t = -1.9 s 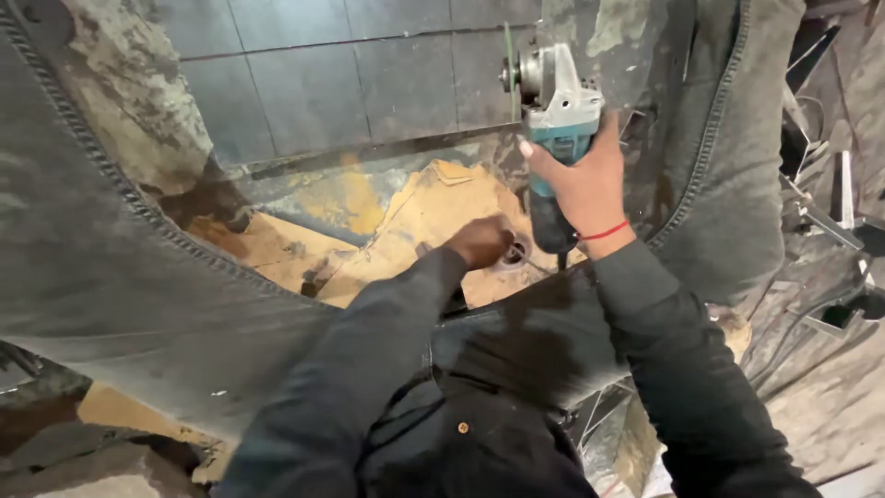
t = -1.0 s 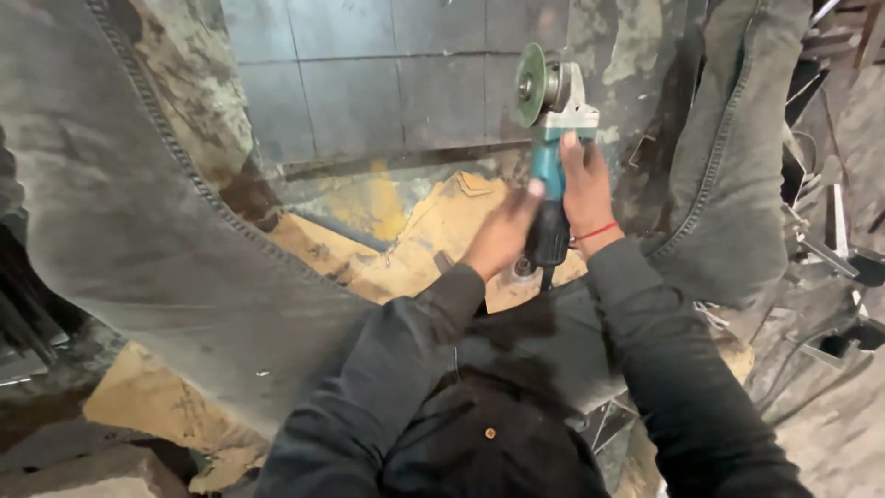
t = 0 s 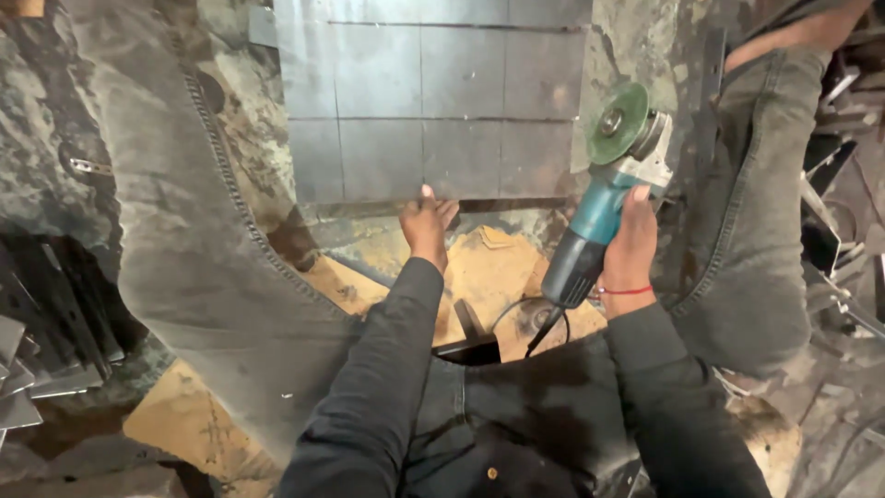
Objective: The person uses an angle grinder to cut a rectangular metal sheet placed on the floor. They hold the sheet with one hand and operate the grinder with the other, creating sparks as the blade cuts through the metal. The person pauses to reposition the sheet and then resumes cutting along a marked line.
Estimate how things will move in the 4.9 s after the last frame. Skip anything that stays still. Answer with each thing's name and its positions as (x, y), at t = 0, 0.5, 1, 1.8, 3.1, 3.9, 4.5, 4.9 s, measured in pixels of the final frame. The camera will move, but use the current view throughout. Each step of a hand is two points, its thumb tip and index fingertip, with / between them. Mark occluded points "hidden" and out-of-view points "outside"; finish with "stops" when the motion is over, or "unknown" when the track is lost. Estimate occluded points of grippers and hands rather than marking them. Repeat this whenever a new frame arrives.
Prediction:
teal angle grinder: (604, 201) (632, 198) (623, 201) (620, 204) (602, 201) (600, 203) (571, 213) (550, 217)
grid-marked metal sheet: (431, 97) (430, 99) (430, 95) (437, 93) (434, 83) (432, 96) (421, 135) (421, 135)
left hand: (426, 188)/(435, 198) (464, 184)/(480, 195) (467, 164)/(482, 176) (430, 151)/(443, 156) (422, 156)/(429, 161) (423, 167)/(442, 179) (579, 254)/(554, 246) (557, 250)/(540, 242)
right hand: (645, 191)/(608, 187) (678, 188)/(626, 177) (674, 191)/(622, 185) (664, 193)/(620, 188) (637, 191)/(615, 202) (633, 188)/(601, 190) (602, 209)/(565, 210) (570, 205)/(546, 213)

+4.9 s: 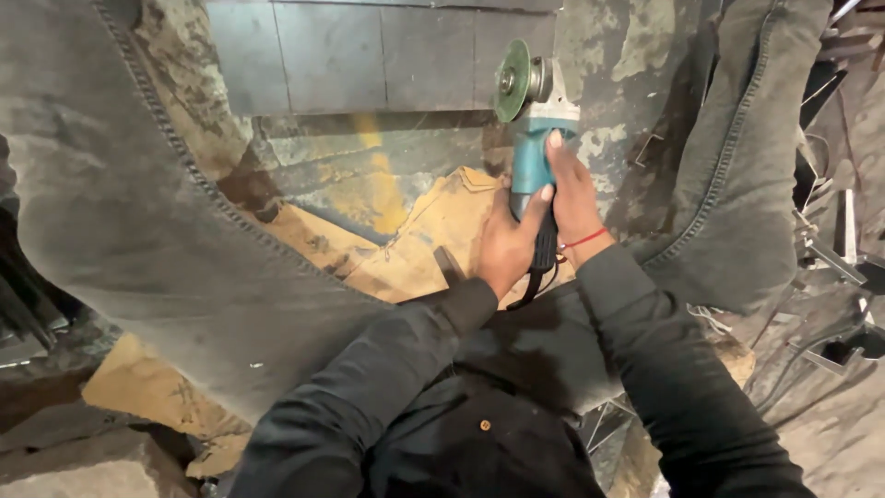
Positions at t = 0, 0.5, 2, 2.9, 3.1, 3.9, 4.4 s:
teal angle grinder: (535, 155) (522, 166) (514, 160) (515, 141) stops
left hand: (544, 191)/(523, 184) (528, 194)/(513, 208) (520, 177)/(513, 203) (520, 164)/(514, 191) (523, 161)/(514, 192) (524, 161)/(511, 195) (519, 158)/(515, 186)
right hand: (557, 140)/(529, 151) (539, 145)/(520, 160) (530, 139)/(518, 156) (532, 124)/(525, 140) stops

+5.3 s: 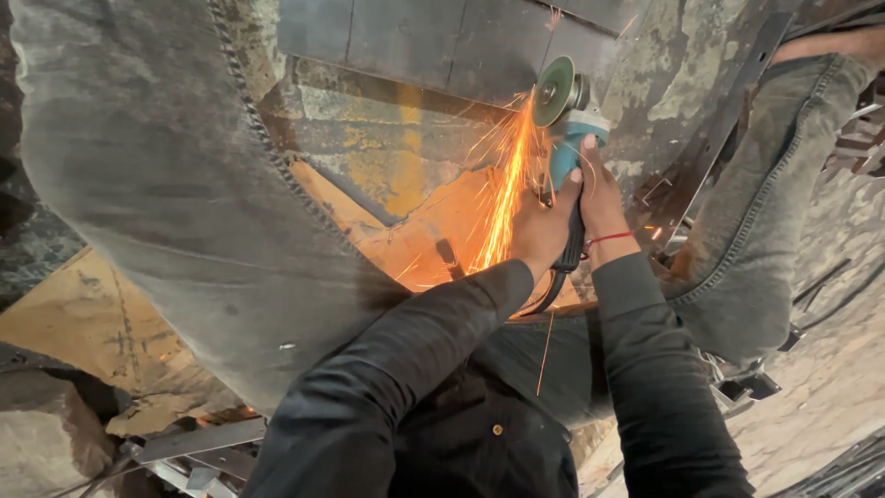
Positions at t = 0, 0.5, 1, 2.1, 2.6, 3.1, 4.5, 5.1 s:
teal angle grinder: (568, 155) (567, 149) (570, 144) (581, 127) (582, 124) (575, 156) (555, 189) (550, 192)
left hand: (577, 178)/(545, 198) (579, 170)/(553, 190) (582, 166)/(558, 196) (588, 150)/(556, 177) (589, 143)/(561, 166) (583, 180)/(541, 197) (556, 218)/(531, 220) (556, 214)/(526, 231)
right hand: (594, 141)/(564, 160) (593, 136)/(567, 155) (597, 129)/(570, 147) (608, 111)/(578, 131) (608, 107)/(578, 124) (601, 146)/(573, 161) (576, 191)/(559, 196) (571, 187)/(550, 196)

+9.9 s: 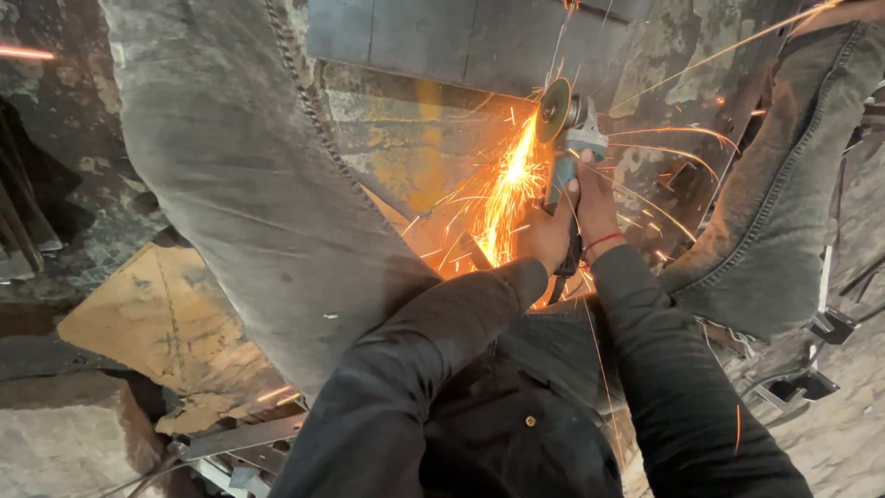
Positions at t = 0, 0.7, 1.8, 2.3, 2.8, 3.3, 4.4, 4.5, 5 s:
left hand: (576, 188)/(552, 215) (573, 187)/(559, 216) (574, 186)/(569, 218) (569, 186)/(557, 215) (570, 180)/(559, 207) (570, 178)/(565, 220) (575, 179)/(557, 200) (576, 179)/(559, 202) (576, 176)/(569, 205)

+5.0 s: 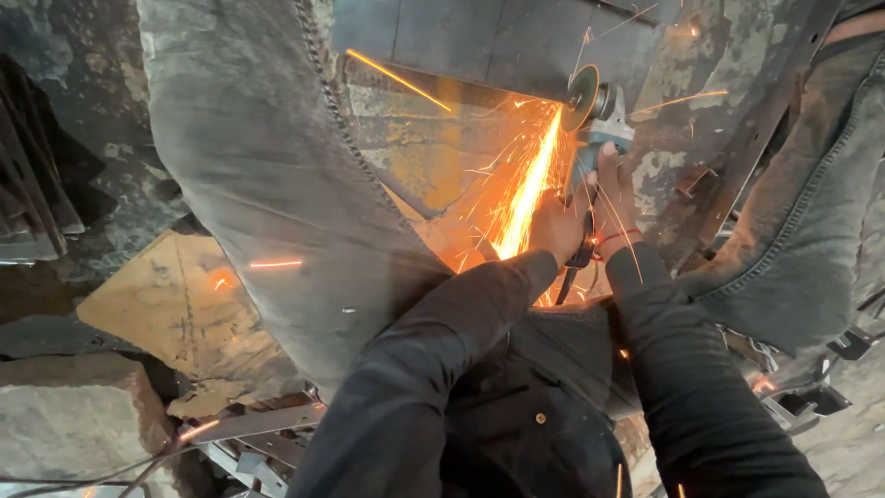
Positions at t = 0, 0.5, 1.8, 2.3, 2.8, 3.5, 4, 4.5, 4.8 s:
left hand: (592, 178)/(583, 207) (587, 182)/(572, 202) (598, 173)/(584, 215) (599, 173)/(583, 198) (594, 171)/(584, 208) (597, 169)/(579, 198) (598, 171)/(585, 216) (599, 184)/(584, 200) (603, 176)/(596, 188)
right hand: (610, 154)/(594, 161) (606, 151)/(588, 164) (617, 143)/(595, 151) (617, 141)/(598, 147) (615, 143)/(592, 162) (616, 139)/(594, 152) (614, 142)/(596, 149) (617, 142)/(599, 147) (603, 151)/(604, 137)

